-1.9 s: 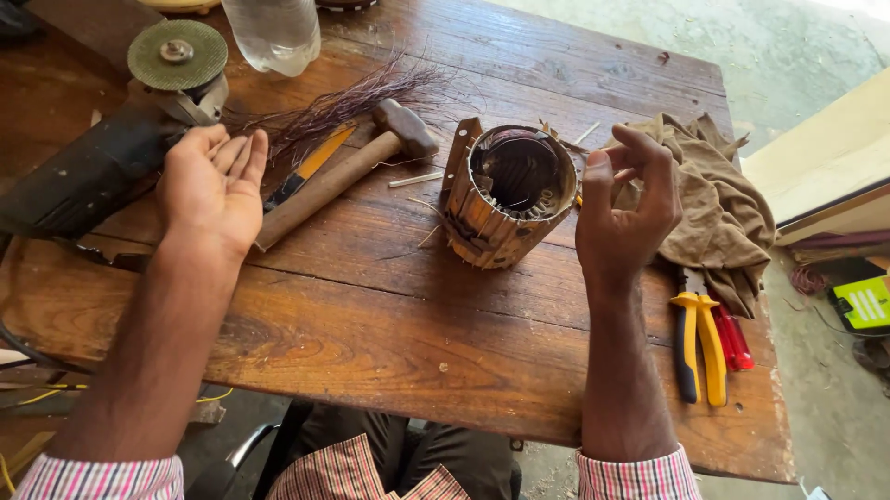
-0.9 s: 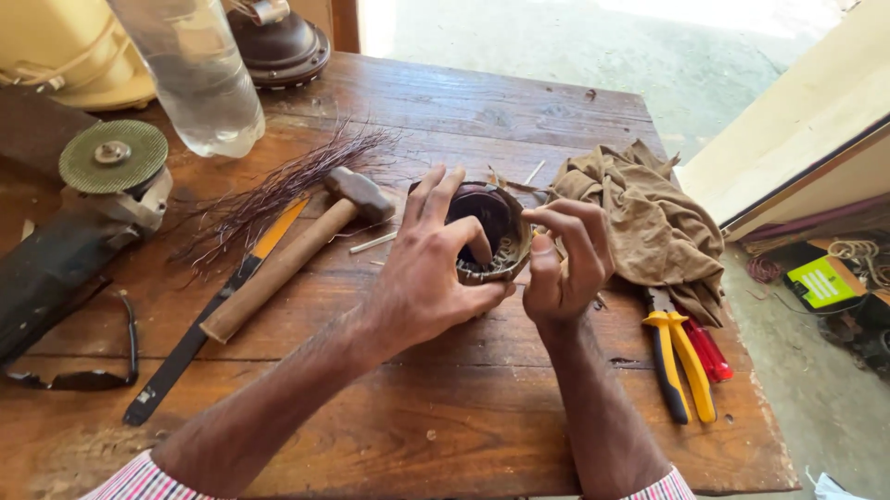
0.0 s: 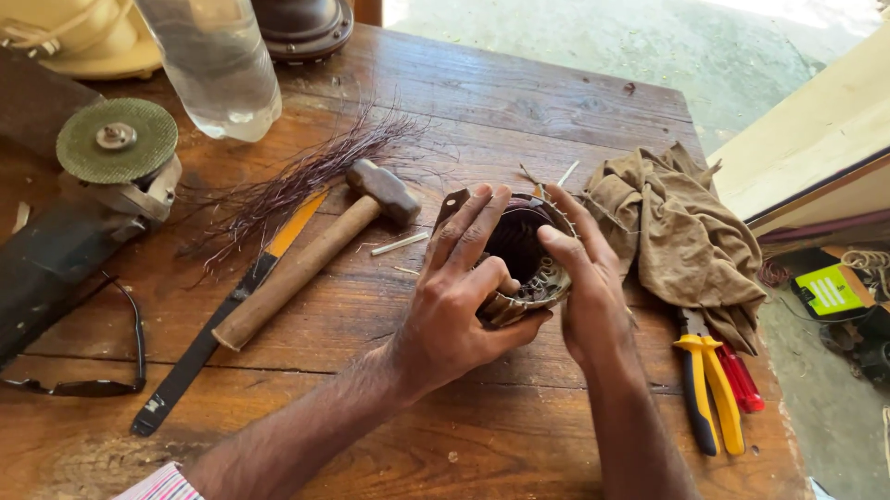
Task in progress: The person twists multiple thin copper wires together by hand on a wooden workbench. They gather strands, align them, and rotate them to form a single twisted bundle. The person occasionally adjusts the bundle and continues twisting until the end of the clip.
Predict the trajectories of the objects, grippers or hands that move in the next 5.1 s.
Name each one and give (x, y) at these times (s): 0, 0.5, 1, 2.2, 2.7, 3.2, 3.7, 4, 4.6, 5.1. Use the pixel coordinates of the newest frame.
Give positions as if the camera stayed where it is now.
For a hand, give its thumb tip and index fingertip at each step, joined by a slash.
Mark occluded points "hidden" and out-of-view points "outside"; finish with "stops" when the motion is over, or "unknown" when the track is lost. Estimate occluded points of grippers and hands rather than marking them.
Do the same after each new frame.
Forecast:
rusty cylindrical motor stator: (512, 260) (528, 292) (524, 296) (512, 258) (506, 265) (491, 248) (527, 169) (561, 135) stops
twisted copper wire strands: hidden hidden hidden hidden hidden outside (414, 189) (439, 256) hidden hidden
left hand: (538, 313)/(501, 294) (553, 356)/(519, 308) (548, 362)/(512, 325) (534, 320)/(496, 287) (506, 202)/(513, 211) outside/(341, 2) (357, 188)/(357, 196) (419, 215)/(410, 215) (416, 244)/(435, 241) (412, 249)/(428, 243)
right hand: (552, 238)/(549, 190) (569, 290)/(566, 207) (574, 290)/(563, 207) (565, 248)/(539, 185) (551, 242)/(532, 184) (420, 278)/(447, 241) (493, 177)/(538, 142) (494, 191)/(511, 162) (484, 266)/(474, 261) (479, 275)/(470, 274)

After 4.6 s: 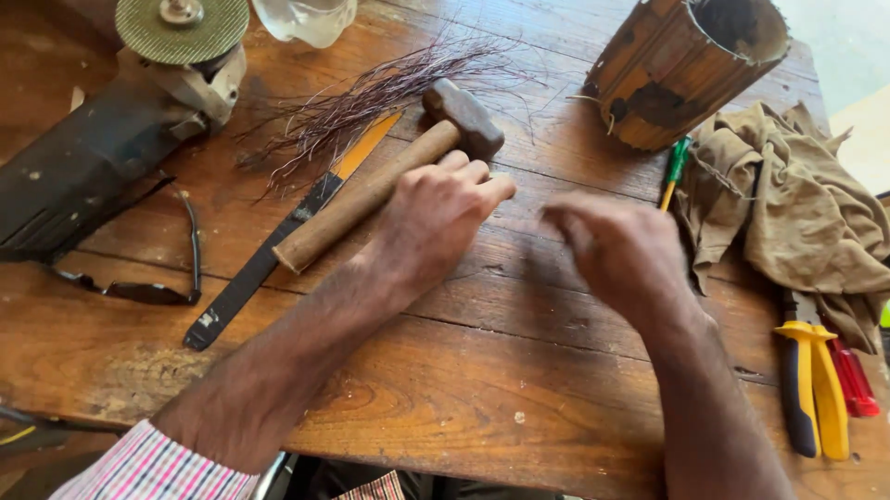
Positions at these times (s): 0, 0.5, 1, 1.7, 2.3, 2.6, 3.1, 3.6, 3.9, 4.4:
twisted copper wire strands: hidden hidden (554, 228) (588, 154) (624, 76) (473, 157) (455, 186) (510, 121) (507, 102) hidden
left hand: (479, 189)/(500, 188) (476, 193)/(494, 188) (503, 210)/(516, 205) (467, 170)/(465, 173) (484, 142)/(464, 116) (461, 136)/(490, 141) (419, 95)/(438, 94) (397, 100)/(384, 59) (381, 83)/(381, 64) outside
right hand: (554, 220)/(542, 213) (553, 227)/(540, 226) (578, 203)/(565, 203) (638, 161)/(621, 162) (652, 147)/(642, 152) (524, 204)/(525, 202) (482, 236)/(484, 237) (515, 203)/(513, 207) (516, 205)/(517, 206) (560, 193)/(551, 205)

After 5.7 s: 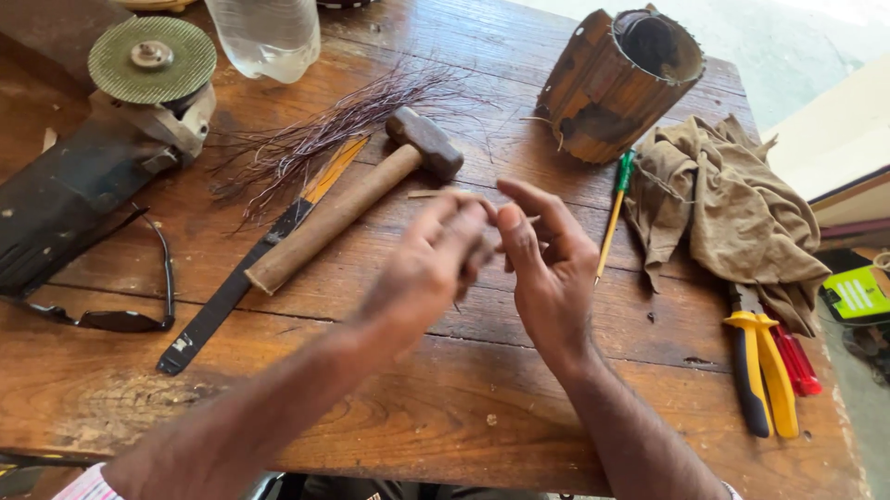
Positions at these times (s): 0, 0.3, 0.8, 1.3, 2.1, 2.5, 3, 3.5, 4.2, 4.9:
twisted copper wire strands: (494, 226) (515, 200) (491, 273) (473, 288) (457, 241) (441, 234) (426, 248) (452, 232) (451, 266) (416, 252)
left hand: (476, 217)/(493, 226) (507, 251)/(520, 251) (473, 200)/(470, 187) (473, 205)/(476, 182) (421, 162)/(444, 154) (412, 158)/(429, 159) (414, 158)/(426, 155) (414, 172)/(415, 145) (412, 169)/(412, 150) (396, 156)/(388, 130)
right hand: (510, 216)/(504, 192) (531, 199)/(515, 191) (501, 213)/(487, 211) (469, 237)/(459, 224) (463, 244)/(456, 240) (462, 240)/(442, 225) (446, 278)/(434, 271) (472, 243)/(449, 252) (477, 267)/(456, 270) (464, 311)/(448, 317)

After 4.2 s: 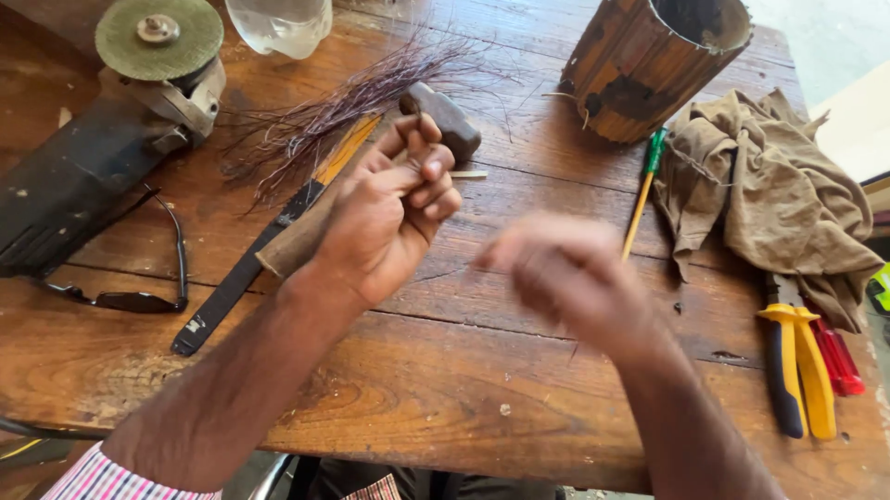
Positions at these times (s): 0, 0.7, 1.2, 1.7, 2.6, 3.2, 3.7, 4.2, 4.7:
twisted copper wire strands: (466, 250) (431, 235) (467, 191) (465, 167) (481, 169) (506, 215) (510, 195) (503, 186) (504, 176)
left hand: (426, 148)/(426, 128) (410, 135)/(402, 106) (409, 128)/(400, 105) (388, 115)/(384, 93) (453, 150)/(481, 132) (485, 230)/(497, 253) (459, 185)/(478, 168) (452, 178)/(467, 159) (441, 171)/(453, 146)
right hand: (493, 252)/(471, 255) (478, 297)/(463, 302) (516, 221)/(493, 231) (533, 198)/(509, 207) (506, 219)/(485, 229) (531, 188)/(524, 178) (525, 208)/(508, 211) (526, 201)/(511, 212) (530, 195)/(515, 204)

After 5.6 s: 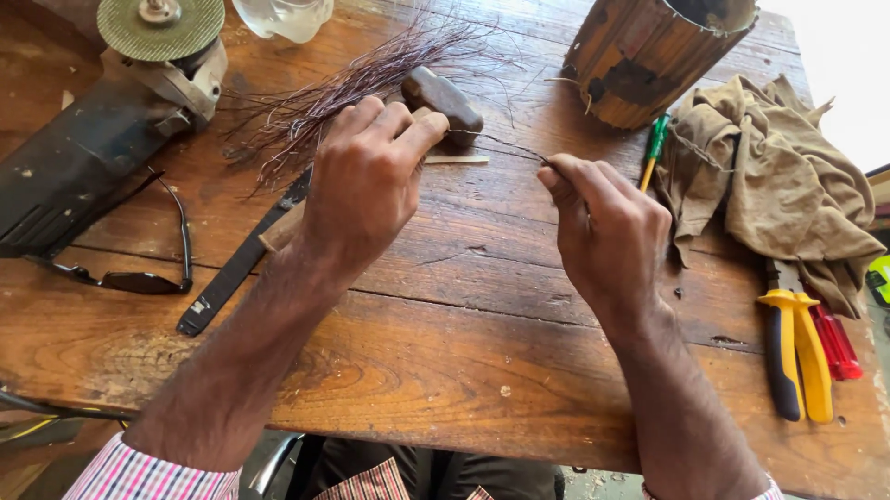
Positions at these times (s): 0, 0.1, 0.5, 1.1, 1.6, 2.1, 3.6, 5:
twisted copper wire strands: (501, 144) (502, 143) (502, 147) (510, 172) (498, 193) (495, 181) (518, 217) (509, 154)
left hand: (418, 136)/(436, 119) (420, 133)/(436, 113) (421, 144)/(443, 123) (468, 182)/(487, 167) (464, 211)/(476, 209) (450, 180)/(475, 172) (488, 219)/(500, 215) (467, 151)/(460, 131)
right hand: (549, 170)/(551, 166) (547, 182)/(536, 185) (540, 172)/(554, 166) (533, 179)/(526, 169) (520, 195)/(518, 185) (512, 197)/(510, 199) (537, 207)/(529, 213) (538, 168)/(542, 164)

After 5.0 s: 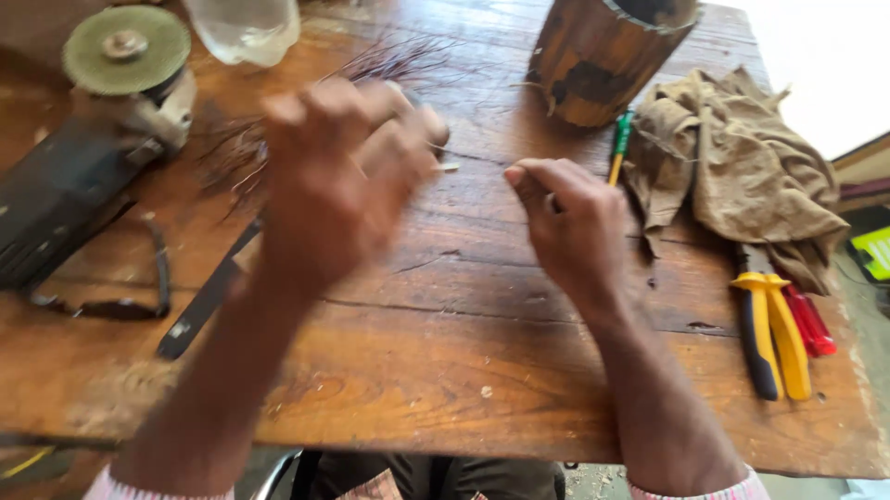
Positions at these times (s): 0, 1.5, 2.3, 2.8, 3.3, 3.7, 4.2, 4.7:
twisted copper wire strands: (480, 160) (486, 160) (431, 159) (411, 168) (484, 114) (465, 104) (464, 107) (531, 56)
left hand: (432, 160)/(424, 142) (473, 123)/(473, 155) (326, 47)/(349, 65) (276, 12)/(315, 39) (367, 111)/(332, 94) (333, 108)/(315, 100) (304, 74)/(302, 80) (360, 46)/(368, 53)
right hand: (508, 171)/(513, 168) (504, 173)/(510, 163) (476, 208)/(480, 194) (474, 222)/(476, 210) (530, 167)/(534, 157) (523, 172)/(527, 162) (523, 173)/(527, 163) (579, 162)/(564, 158)

